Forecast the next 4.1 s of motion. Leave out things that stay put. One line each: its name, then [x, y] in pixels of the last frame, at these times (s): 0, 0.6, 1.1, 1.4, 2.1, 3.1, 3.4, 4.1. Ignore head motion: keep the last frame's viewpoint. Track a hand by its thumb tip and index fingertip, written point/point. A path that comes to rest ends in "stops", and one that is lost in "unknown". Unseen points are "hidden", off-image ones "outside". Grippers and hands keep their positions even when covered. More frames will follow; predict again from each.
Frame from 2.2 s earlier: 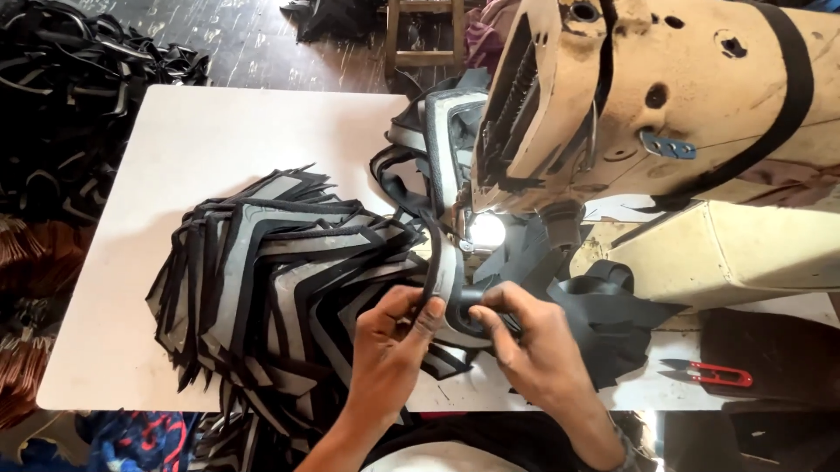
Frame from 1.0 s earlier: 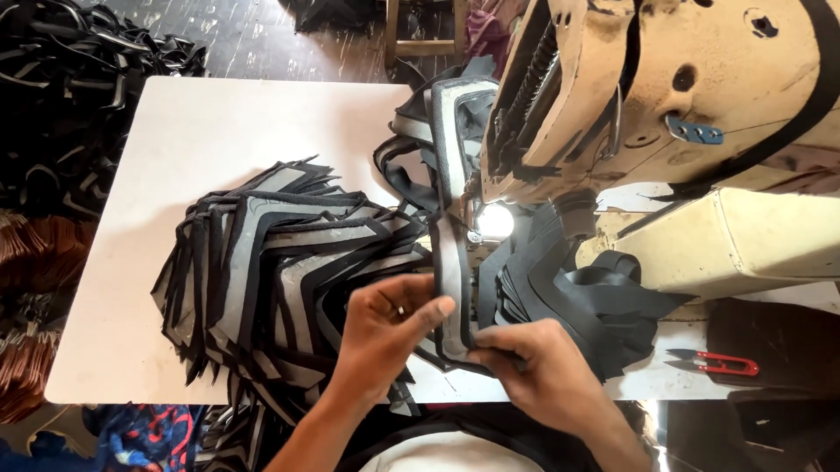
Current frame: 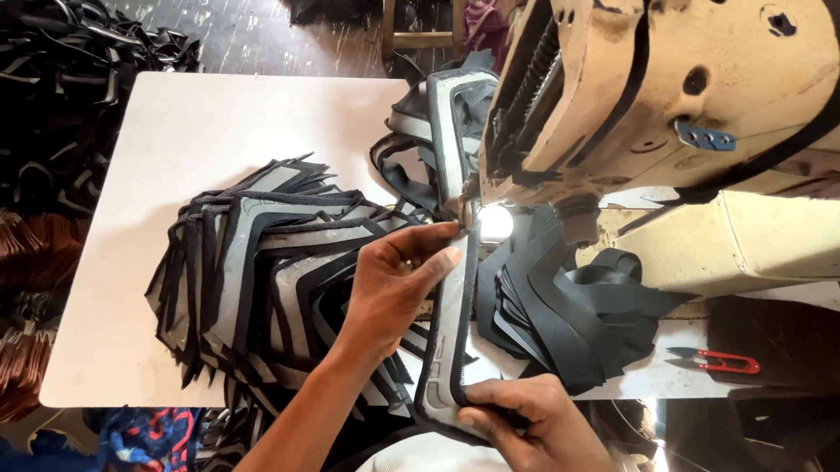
grey V-shaped strip with black edging: [445, 354] [448, 290] [451, 245] [458, 242] [449, 231] [459, 136] stops
grey V-shaped strip with black edging: [286, 270] [286, 270] [286, 270] [286, 270] [286, 270] [303, 268] [304, 280] [322, 294]
left hand: [454, 261]/[458, 228] [443, 271]/[452, 240] [448, 258]/[450, 240] [449, 236]/[451, 215] [442, 266]/[445, 255] [311, 302]/[296, 258] [316, 304]/[293, 266] [318, 267]/[347, 269]
right hand: [459, 424]/[457, 412] [479, 335]/[462, 314] [477, 267]/[473, 253] [464, 271]/[462, 265] [458, 303]/[449, 295] [550, 307]/[564, 304] [558, 315]/[573, 315] [532, 343]/[527, 301]

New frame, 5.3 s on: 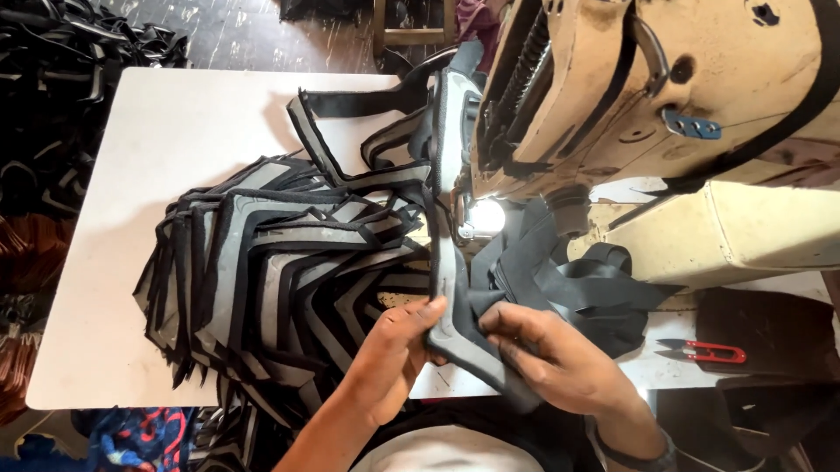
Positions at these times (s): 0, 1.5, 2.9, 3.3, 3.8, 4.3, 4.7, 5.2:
grey V-shaped strip with black edging: [448, 321] [450, 333] [443, 337] [442, 304] [447, 260] [449, 230] [440, 249] [438, 209]
black lining strip: [482, 312] [476, 344] hidden hidden hidden hidden hidden hidden
left hand: [438, 302]/[453, 320] [447, 341]/[452, 328] [444, 261]/[447, 224] [448, 243]/[442, 192] [441, 276]/[448, 256] [443, 211]/[441, 193] [434, 283]/[441, 262] [435, 257]/[441, 245]
right hand: [490, 343]/[482, 349] [482, 366]/[485, 374] [462, 403]/[464, 407] [463, 352]/[457, 346] [471, 284]/[459, 277] [465, 247]/[457, 251] [452, 314]/[448, 304] [455, 296]/[445, 290]

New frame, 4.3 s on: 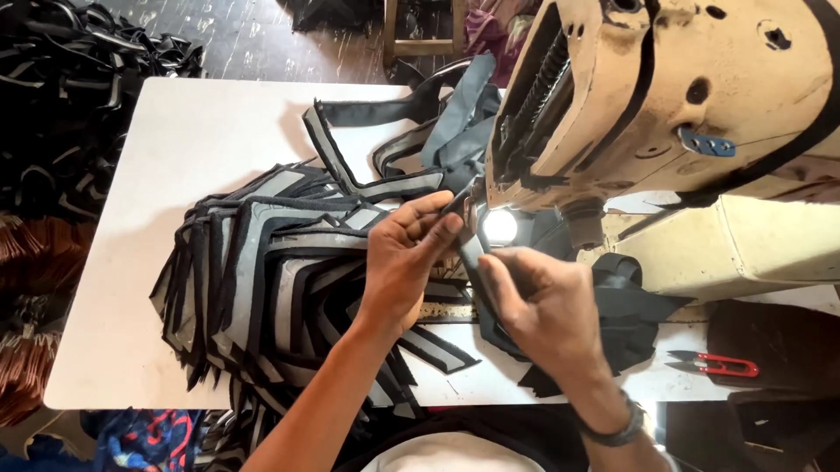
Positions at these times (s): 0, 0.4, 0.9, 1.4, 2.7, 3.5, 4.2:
grey V-shaped strip with black edging: [470, 243] [461, 260] [459, 224] [454, 175] hidden hidden hidden
stack of grey and black V-shaped strips: [333, 312] [333, 312] [333, 312] [333, 312] [333, 312] [311, 311] [299, 305]
left hand: [460, 223]/[457, 205] [449, 292]/[455, 272] [451, 267]/[456, 255] [456, 217]/[454, 203] [322, 325]/[238, 263] [257, 357]/[224, 357] [297, 367]/[257, 349]
right hand: [481, 259]/[473, 262] [466, 323]/[462, 313] [470, 306]/[459, 299] [522, 257]/[521, 247] [403, 409]/[407, 339] [342, 322]/[341, 335] [319, 298]/[311, 307]

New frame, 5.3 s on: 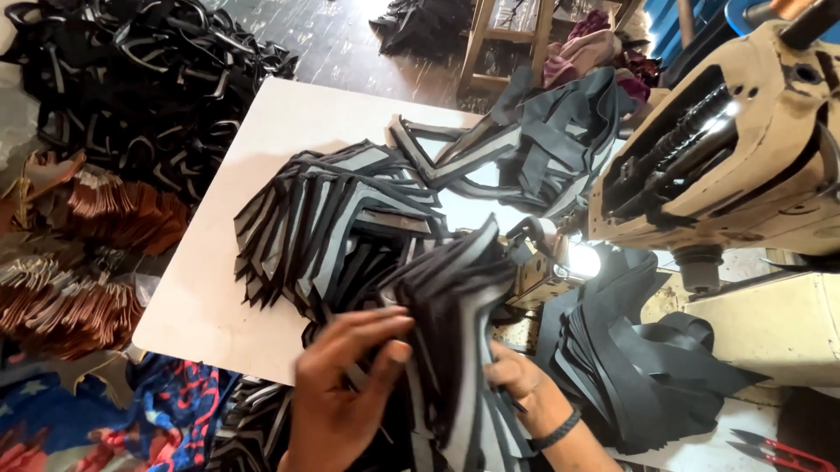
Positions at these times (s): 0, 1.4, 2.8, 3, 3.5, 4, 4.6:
grey V-shaped strip with black edging: hidden hidden [400, 217] [397, 216] [422, 254] [534, 325] [532, 344]
black lining strip: hidden hidden [611, 318] [616, 318] [656, 355] [568, 316] [551, 347]
stack of grey and black V-shaped strips: [446, 334] [452, 351] [406, 258] stops
left hand: [400, 345]/[398, 315] [359, 387]/[348, 340] [407, 247]/[407, 220] [402, 248]/[401, 219] [421, 235]/[429, 233] [526, 336]/[535, 317] [516, 353]/[527, 337]
right hand: [476, 372]/[455, 355] [516, 423]/[476, 359] [597, 337]/[615, 327] [597, 333]/[610, 331] [687, 379]/[692, 349] [554, 342]/[564, 355] [557, 376]/[552, 366]

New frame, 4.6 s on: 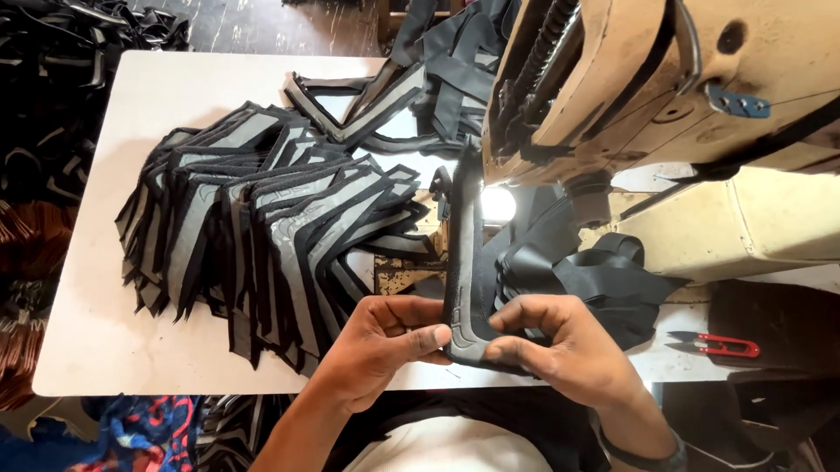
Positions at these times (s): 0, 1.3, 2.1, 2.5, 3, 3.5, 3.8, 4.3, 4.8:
grey V-shaped strip with black edging: [463, 321] [475, 343] [463, 307] [463, 261] [468, 217] [463, 224] [463, 210] [468, 168] [466, 163]
left hand: [443, 337]/[458, 314] [465, 281]/[459, 249] [465, 224]/[471, 197] [463, 219]/[459, 178] [465, 252]/[464, 235] [459, 252]/[464, 225] [451, 269]/[455, 253] [463, 186]/[464, 190] [455, 289]/[456, 294]
right hand: [494, 350]/[489, 340] [487, 419]/[480, 410] [472, 374]/[469, 366] [480, 310]/[473, 299] [491, 246]/[483, 240] [472, 290]/[470, 271] [468, 301]/[457, 291] [486, 223]/[469, 247] [527, 291]/[555, 273]

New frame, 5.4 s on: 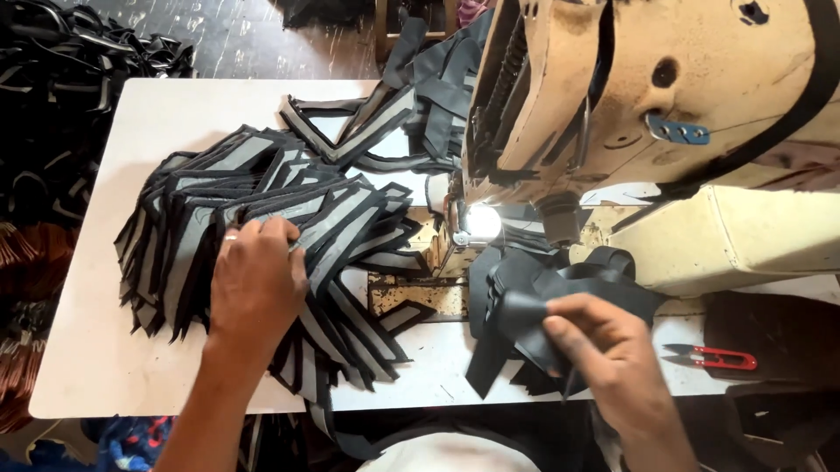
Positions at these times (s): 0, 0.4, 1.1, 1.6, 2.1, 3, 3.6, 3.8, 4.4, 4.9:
grey V-shaped strip with black edging: [295, 249] [316, 273] [432, 327] [416, 344] [437, 326] [425, 240] [420, 228] [417, 226] [418, 169] [424, 171]
black lining strip: [522, 315] [476, 306] [471, 350] hidden hidden hidden hidden hidden hidden hidden
left hand: [296, 253]/[286, 234] [331, 256]/[336, 253] [447, 326]/[456, 306] [440, 295]/[444, 264] [455, 263]/[457, 229] [442, 277]/[446, 251] [440, 247]/[443, 218] [432, 271]/[433, 229] [437, 237]/[444, 223] [424, 212]/[432, 211]
right hand: [549, 329]/[540, 311] [492, 320]/[481, 297] [475, 357]/[465, 356] [451, 401]/[448, 392] [456, 404]/[452, 401] [464, 286]/[453, 271] [455, 282]/[452, 269] [450, 303]/[446, 293] [460, 265]/[447, 267] [498, 289]/[516, 283]

